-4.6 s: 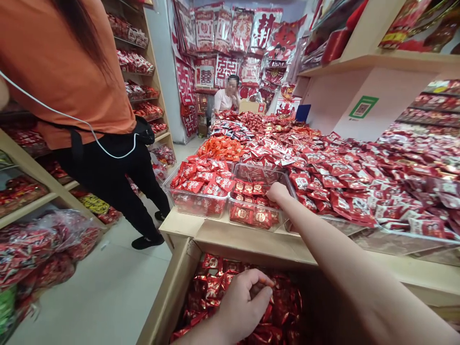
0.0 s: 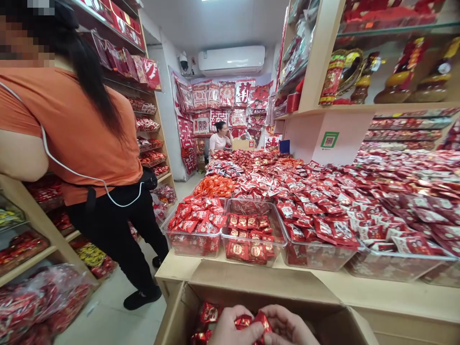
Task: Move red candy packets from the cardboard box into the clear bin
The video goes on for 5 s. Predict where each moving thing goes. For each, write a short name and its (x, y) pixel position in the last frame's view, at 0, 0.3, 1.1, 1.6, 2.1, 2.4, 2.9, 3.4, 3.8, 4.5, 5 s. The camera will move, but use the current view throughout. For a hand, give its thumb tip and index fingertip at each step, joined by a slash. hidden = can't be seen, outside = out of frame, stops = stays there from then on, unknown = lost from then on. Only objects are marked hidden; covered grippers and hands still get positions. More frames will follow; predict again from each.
red candy packet: (263, 324) (268, 299) (262, 296) (269, 312) (271, 220) (238, 222) (235, 224) (234, 232) hidden hidden hidden
red candy packet: hidden (251, 333) outside outside (252, 343) outside outside (249, 338) (256, 312) (263, 326) (265, 251)
left hand: (262, 320)/(257, 328) (258, 293)/(260, 300) (259, 301)/(261, 302) (262, 305)/(261, 304) (247, 295)/(249, 299) (253, 302)/(256, 315) (260, 312)/(260, 326) (243, 292)/(247, 297) (246, 295)/(249, 293) (259, 312)/(259, 302) (248, 298)/(252, 298)
right hand: (265, 335)/(258, 320) (274, 313)/(267, 311) (283, 335)/(267, 317) (278, 316)/(278, 320) (273, 228)/(276, 220) (240, 225)/(237, 217) (236, 230)/(238, 228) (250, 285)/(252, 286) (262, 321)/(262, 309) (268, 324)/(272, 331) (264, 254)/(267, 252)

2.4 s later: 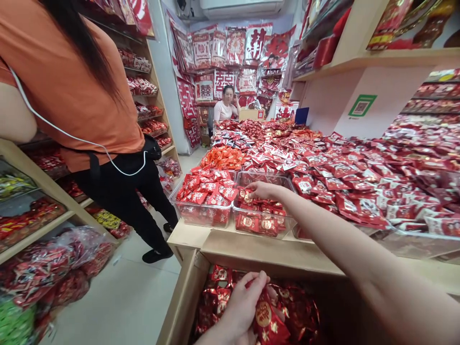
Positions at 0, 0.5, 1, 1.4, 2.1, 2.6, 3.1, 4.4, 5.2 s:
red candy packet: (247, 195) (243, 196) (246, 204) hidden hidden hidden hidden hidden hidden
red candy packet: (267, 317) (270, 322) (261, 300) (269, 279) (276, 292) (283, 224) (255, 204) (254, 203) hidden
left hand: (266, 270)/(267, 281) (273, 279)/(270, 290) (254, 261)/(257, 265) (259, 265)/(261, 262) (272, 279)/(271, 270) (261, 267)/(264, 267) (266, 272)/(269, 283) (266, 281)/(266, 276) (260, 266)/(262, 252)
right hand: (249, 197)/(245, 190) (244, 202)/(246, 200) (265, 256)/(266, 257) (275, 288)/(272, 275) (282, 291)/(284, 296) (283, 228)/(284, 226) (254, 206)/(259, 202) (256, 194)/(260, 192) (281, 287)/(280, 300)

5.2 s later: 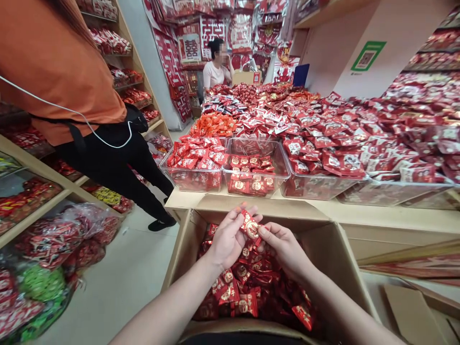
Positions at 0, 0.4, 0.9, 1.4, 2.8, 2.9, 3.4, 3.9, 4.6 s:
red candy packet: (250, 226) (255, 223) (254, 222) (260, 221) (243, 159) (243, 159) (241, 159) (241, 159) hidden
left hand: (244, 215)/(246, 204) (251, 217)/(254, 214) (252, 220)/(247, 199) (254, 221)/(254, 219) (266, 248)/(271, 247) (265, 249)/(271, 248) (265, 255)/(273, 251) (265, 254)/(272, 250) (240, 212)/(246, 222)
right hand: (261, 228)/(260, 238) (266, 228)/(263, 233) (271, 235)/(263, 228) (275, 220)/(273, 219) (247, 157)/(242, 155) (246, 157)/(243, 156) (256, 172)/(255, 166) (263, 167)/(260, 164) (253, 218)/(262, 222)

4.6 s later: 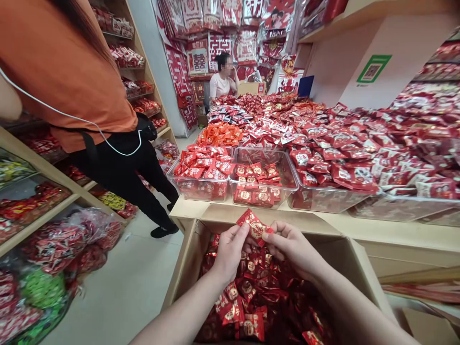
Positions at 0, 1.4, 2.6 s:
red candy packet: (254, 226) (263, 171) (260, 170)
left hand: (248, 225)/(255, 236) (263, 242)/(264, 242) (269, 248)/(268, 249)
right hand: (262, 232)/(271, 237) (256, 166)/(267, 166) (255, 168)/(255, 167)

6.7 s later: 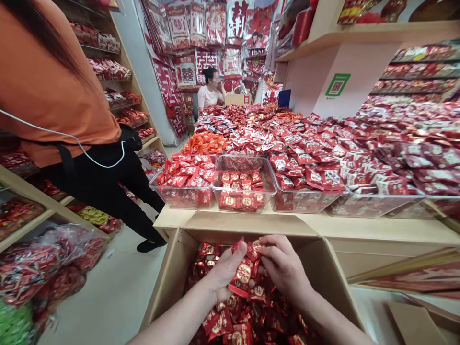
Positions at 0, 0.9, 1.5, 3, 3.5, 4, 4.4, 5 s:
red candy packet: (253, 250) (258, 241) (249, 244) (255, 182) hidden hidden hidden hidden
red candy packet: hidden hidden hidden (237, 243) (237, 241) (252, 244) (254, 242) (253, 168)
handful of red candy packets: (243, 275) (238, 258) (238, 269) (232, 264) (233, 270) (241, 263) (237, 254) (228, 249)
left hand: (249, 242)/(258, 250) (251, 245)/(248, 247) (251, 244)/(252, 246) (247, 247)/(245, 250) (242, 244)/(237, 231) (254, 254)/(250, 240) (251, 247)/(247, 244) (242, 237)/(241, 239)
right hand: (266, 254)/(259, 253) (268, 244)/(267, 234) (258, 252)/(262, 255) (253, 184)/(252, 183) (261, 176)/(261, 177) (255, 252)/(254, 257) (260, 249)/(256, 253) (254, 169)/(253, 171)

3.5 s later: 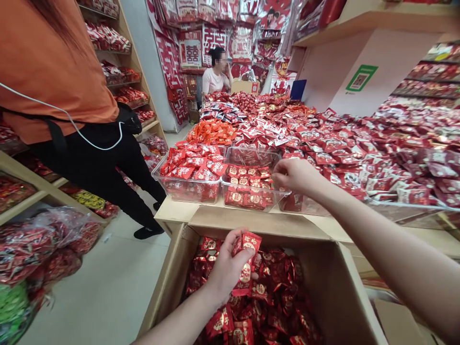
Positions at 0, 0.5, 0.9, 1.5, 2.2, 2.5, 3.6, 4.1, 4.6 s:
red candy packet: (249, 244) (266, 249) (269, 247) (265, 164) (262, 170) (266, 171) (266, 171) hidden hidden
red candy packet: hidden hidden hidden (257, 242) (254, 239) (254, 234) (269, 233) (251, 172) (240, 173)
handful of red candy packets: (244, 274) (252, 266) (248, 257) (239, 252) (239, 253) (236, 253) (238, 256) (243, 268) (240, 263)
left hand: (255, 247)/(247, 231) (267, 259)/(261, 242) (265, 252)/(258, 246) (257, 241)/(252, 241) (255, 240)/(252, 238) (253, 239)/(251, 234) (253, 240)/(251, 243) (255, 249)/(256, 253) (255, 252)/(253, 254)
right hand: (276, 173)/(275, 175) (268, 257)/(265, 261) (274, 253)/(268, 257) (265, 165)/(264, 167) (260, 169)/(261, 167) (263, 216)/(263, 218) (269, 238)/(265, 238) (251, 174)/(249, 167) (238, 179)/(241, 179)

